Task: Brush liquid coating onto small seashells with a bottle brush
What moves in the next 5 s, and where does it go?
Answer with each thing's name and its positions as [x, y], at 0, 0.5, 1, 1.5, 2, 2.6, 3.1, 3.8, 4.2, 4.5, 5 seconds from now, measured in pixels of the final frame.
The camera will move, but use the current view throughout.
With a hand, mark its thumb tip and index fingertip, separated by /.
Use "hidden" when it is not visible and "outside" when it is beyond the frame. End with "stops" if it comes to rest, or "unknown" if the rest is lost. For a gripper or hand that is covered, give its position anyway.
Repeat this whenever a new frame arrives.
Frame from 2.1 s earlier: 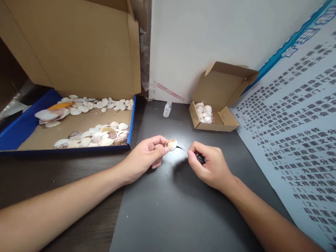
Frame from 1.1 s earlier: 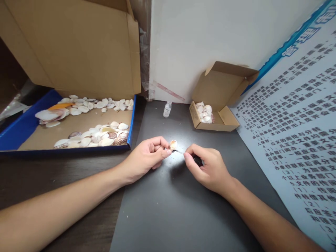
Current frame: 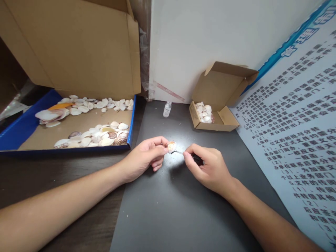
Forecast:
right hand: [186, 154]/[188, 163] [185, 155]/[187, 164] [186, 153]/[187, 161] [187, 152]/[188, 160] [188, 151]/[189, 159] [188, 150]/[188, 156] [185, 153]/[185, 156] [186, 153]/[186, 158] [188, 153]/[189, 158] [187, 154]/[187, 159] [186, 155]/[186, 160]

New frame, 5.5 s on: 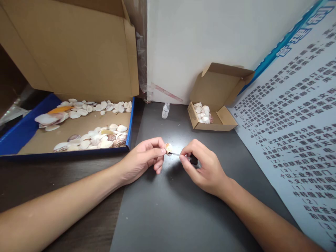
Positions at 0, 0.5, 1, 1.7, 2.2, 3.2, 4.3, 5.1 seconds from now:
right hand: [184, 157]/[183, 161] [187, 156]/[189, 162] [188, 158]/[190, 165] [185, 158]/[187, 164] [184, 158]/[186, 164] [187, 156]/[189, 163] [185, 157]/[187, 163] [183, 159]/[184, 163]

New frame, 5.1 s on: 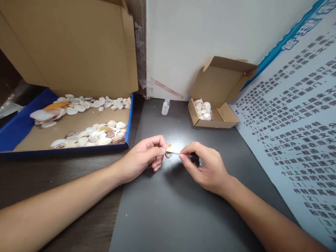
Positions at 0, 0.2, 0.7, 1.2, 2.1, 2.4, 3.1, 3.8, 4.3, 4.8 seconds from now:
small white and orange seashell: [169, 151] [169, 151] [165, 151] [163, 154] [168, 158] [169, 158] [173, 156] [174, 153] [175, 156] [172, 153]
left hand: [168, 151]/[164, 154] [168, 150]/[164, 153] [165, 150]/[161, 153] [164, 151]/[160, 155] [170, 156]/[165, 162] [169, 158]/[166, 163] [175, 158]/[169, 161] [175, 157]/[169, 160] [175, 157]/[171, 161] [171, 153]/[168, 157]

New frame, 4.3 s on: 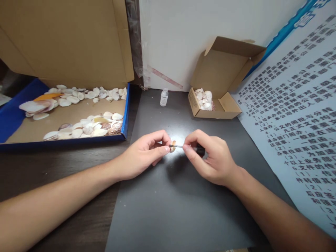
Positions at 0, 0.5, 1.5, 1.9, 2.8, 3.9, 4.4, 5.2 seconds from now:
small white and orange seashell: [173, 146] [170, 143] [168, 141] [168, 140] [167, 143] [169, 142] [168, 142] [169, 139]
left hand: [173, 147]/[169, 151] [169, 143]/[166, 147] [173, 144]/[166, 145] [172, 146]/[164, 145] [169, 147]/[162, 147] [169, 146]/[163, 147] stops
right hand: [187, 145]/[189, 149] [185, 144]/[186, 148] [184, 142]/[192, 149] [187, 148]/[197, 152] stops

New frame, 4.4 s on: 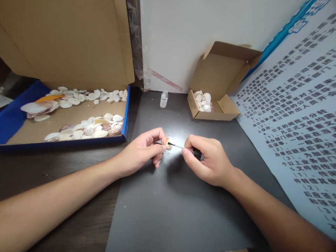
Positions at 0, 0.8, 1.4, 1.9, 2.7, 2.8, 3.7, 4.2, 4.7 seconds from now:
left hand: [169, 147]/[163, 147] [172, 145]/[164, 145] [171, 144]/[162, 142] [170, 144]/[161, 142] [169, 149]/[163, 149] [169, 149]/[163, 149] [172, 149]/[164, 150] [174, 151]/[166, 152] [175, 152]/[167, 152]

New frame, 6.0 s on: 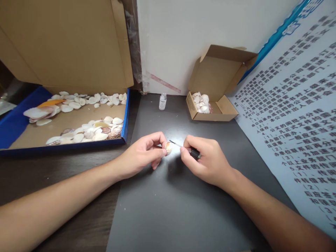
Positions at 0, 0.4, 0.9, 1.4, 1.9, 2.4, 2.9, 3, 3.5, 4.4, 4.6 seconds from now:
small white and orange seashell: [168, 148] [169, 148] [171, 148] [171, 145] [171, 147] [171, 144] [171, 145] [171, 144] [169, 141] [166, 140] [166, 141]
bottle brush with black cap: [185, 148] [185, 150] [186, 154] [183, 155] [186, 156] [187, 147] [184, 150] [185, 151] [181, 155] [182, 147] [180, 156]
left hand: [172, 151]/[164, 151] [172, 151]/[165, 151] [174, 152]/[166, 153] [174, 150]/[166, 152] [174, 152]/[166, 153] [175, 148]/[166, 150] [176, 149]/[166, 150] [176, 148]/[166, 150] [171, 145]/[163, 147] [168, 142]/[162, 145] [167, 143]/[161, 145]
right hand: [183, 152]/[192, 160] [183, 152]/[192, 160] [182, 155]/[192, 161] [181, 156]/[192, 161] [182, 157]/[191, 163] [183, 151]/[191, 157] [181, 152]/[191, 158] [180, 154]/[190, 158] [177, 162]/[182, 162] [176, 160]/[184, 157] [175, 169]/[186, 164]

